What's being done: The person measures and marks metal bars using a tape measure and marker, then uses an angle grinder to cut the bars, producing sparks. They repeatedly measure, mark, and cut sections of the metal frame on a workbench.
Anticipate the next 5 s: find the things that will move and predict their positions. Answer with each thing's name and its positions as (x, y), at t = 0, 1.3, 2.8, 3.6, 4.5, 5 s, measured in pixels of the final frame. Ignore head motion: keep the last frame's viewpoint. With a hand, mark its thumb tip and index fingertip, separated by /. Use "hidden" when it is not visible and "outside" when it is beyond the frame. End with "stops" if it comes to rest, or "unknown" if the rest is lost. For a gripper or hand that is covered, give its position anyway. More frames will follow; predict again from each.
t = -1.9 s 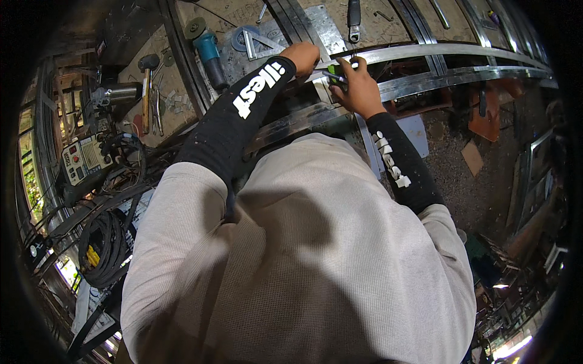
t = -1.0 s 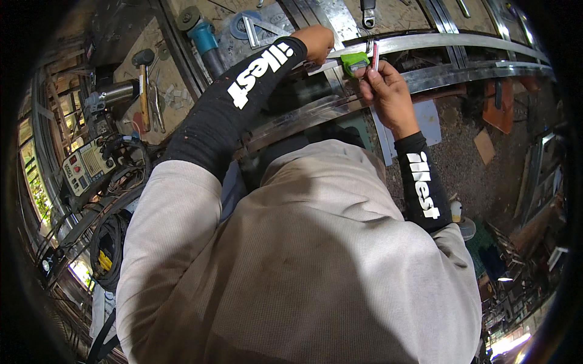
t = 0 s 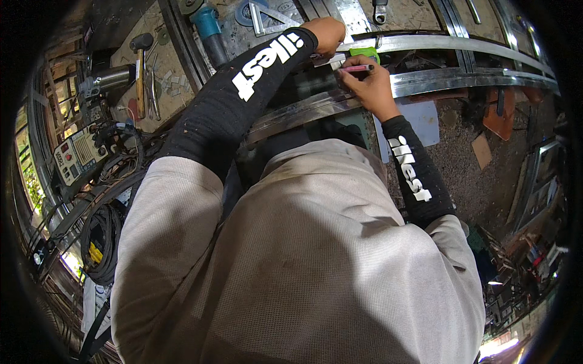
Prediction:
green tape measure: (364, 55) (364, 55) (362, 59) (376, 38) (165, 74) (165, 74)
pink marker pen: (356, 68) (349, 65) (389, 82) hidden hidden hidden
metal triangle square: (268, 20) (268, 20) (268, 20) (268, 20) (268, 20) (278, 12)
left hand: (326, 49)/(330, 45) (329, 51)/(330, 45) (327, 50)/(329, 45) (262, 59)/(260, 45) (203, 177)/(200, 168) (198, 159)/(193, 148)
right hand: (340, 73)/(343, 66) (339, 65)/(340, 59) (377, 71)/(371, 61) (377, 52)/(389, 23) (212, 45)/(203, 31) (297, 19)/(301, 17)

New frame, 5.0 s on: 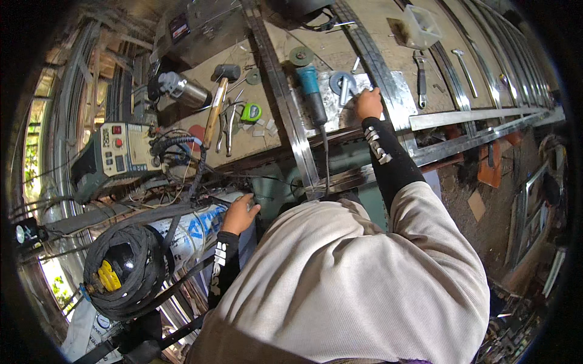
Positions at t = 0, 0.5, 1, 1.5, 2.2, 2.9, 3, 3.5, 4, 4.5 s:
pink marker pen: hidden (390, 133) (465, 140) (462, 172) (449, 167) (419, 140) (417, 137) (415, 136) (429, 164) (462, 151)
metal triangle square: (349, 89) (379, 122) (418, 106) (405, 124) (405, 124) (407, 118) (407, 118) (409, 119) (407, 122) (377, 72)
left hand: (258, 207)/(251, 196) (343, 136)/(340, 114) (415, 93)/(408, 94) (405, 110)/(399, 113) (405, 110)/(400, 111) (405, 110)/(400, 112) (405, 110)/(400, 112) (406, 111)/(401, 112) (405, 110)/(401, 112) (364, 66)/(365, 69)
right hand: (363, 98)/(365, 97) (389, 139)/(394, 136) (457, 140)/(456, 137) (455, 168)/(456, 161) (447, 160)/(439, 154) (417, 141)/(418, 132) (415, 139)/(416, 130) (413, 137)/(414, 128) (426, 162)/(426, 154) (456, 154)/(454, 146)

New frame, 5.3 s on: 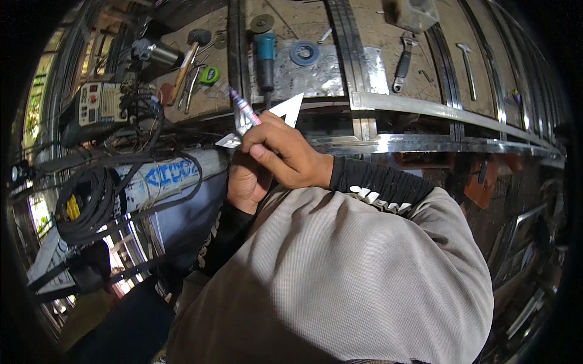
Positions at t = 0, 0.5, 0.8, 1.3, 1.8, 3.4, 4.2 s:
pink marker pen: (245, 109) (307, 85) (297, 98) (295, 105) (281, 140) hidden (221, 61)
metal triangle square: (273, 118) (238, 129) (235, 123) (238, 122) (239, 133) (189, 165) (209, 91)
left hand: (247, 144)/(264, 129) (246, 141)/(242, 127) (249, 138)/(245, 124) (255, 139)/(252, 127) (256, 148)/(251, 141) (195, 168)/(195, 164) (207, 103)/(212, 96)
right hand: (255, 152)/(251, 149) (289, 90)/(273, 90) (291, 91)/(276, 97) (279, 104)/(273, 109) (290, 141)/(293, 138) (248, 71)/(252, 62) (272, 151)/(273, 141)

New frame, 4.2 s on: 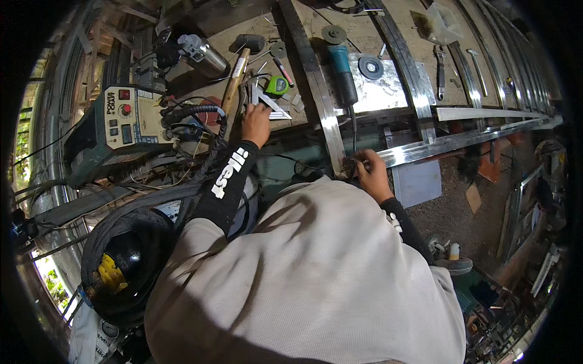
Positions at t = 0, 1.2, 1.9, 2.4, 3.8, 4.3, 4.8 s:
steel locking pliers: (246, 94) (240, 93) (319, 115) (393, 130) (399, 110) stops
left hand: (266, 118)/(270, 111) (243, 121)/(232, 110) (321, 139)/(329, 126) (379, 165)/(387, 156) (367, 125)/(367, 121) (370, 124)/(369, 117) (375, 121)/(378, 108)
right hand: (356, 163)/(355, 153) (370, 177)/(369, 166) (380, 152)/(375, 143) (375, 153)/(376, 139) (384, 109)/(377, 112) stops

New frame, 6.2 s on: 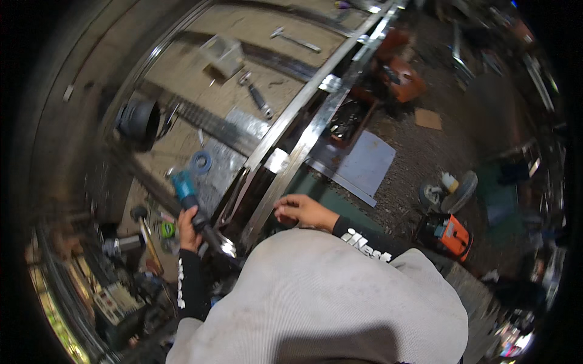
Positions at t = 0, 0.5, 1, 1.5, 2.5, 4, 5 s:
steel locking pliers: (234, 193) (234, 193) (234, 193) (247, 182) (254, 182) stops
teal angle grinder: (188, 198) (275, 151) (309, 146) (306, 162) (295, 173) (289, 170) (287, 167)
left hand: (194, 206)/(194, 201) (299, 185)/(274, 166) (311, 193)/(295, 179) (252, 191)/(248, 186) (256, 192)/(255, 185) stops
right hand: (279, 208)/(274, 206) (296, 131)/(271, 151) (327, 122)/(303, 143) (312, 139)/(313, 160) (289, 158)/(304, 164) (284, 156)/(298, 165) (282, 154)/(294, 161)

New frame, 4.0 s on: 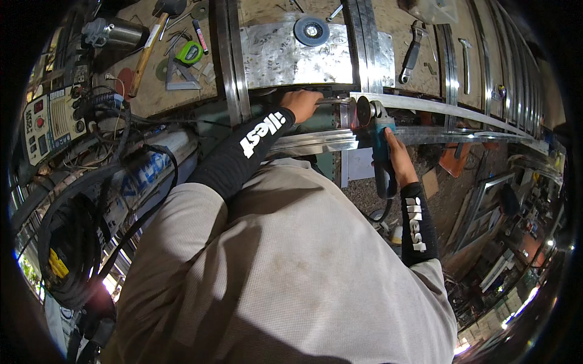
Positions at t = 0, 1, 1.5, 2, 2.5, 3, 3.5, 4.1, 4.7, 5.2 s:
teal angle grinder: (382, 144) (383, 139) (383, 136) (383, 131) (383, 132) (381, 139) stops
right hand: (388, 128)/(377, 137) (388, 124)/(377, 130) (388, 119)/(378, 127) (389, 114)/(380, 120) (389, 115)/(377, 123) (389, 126)/(378, 131) stops

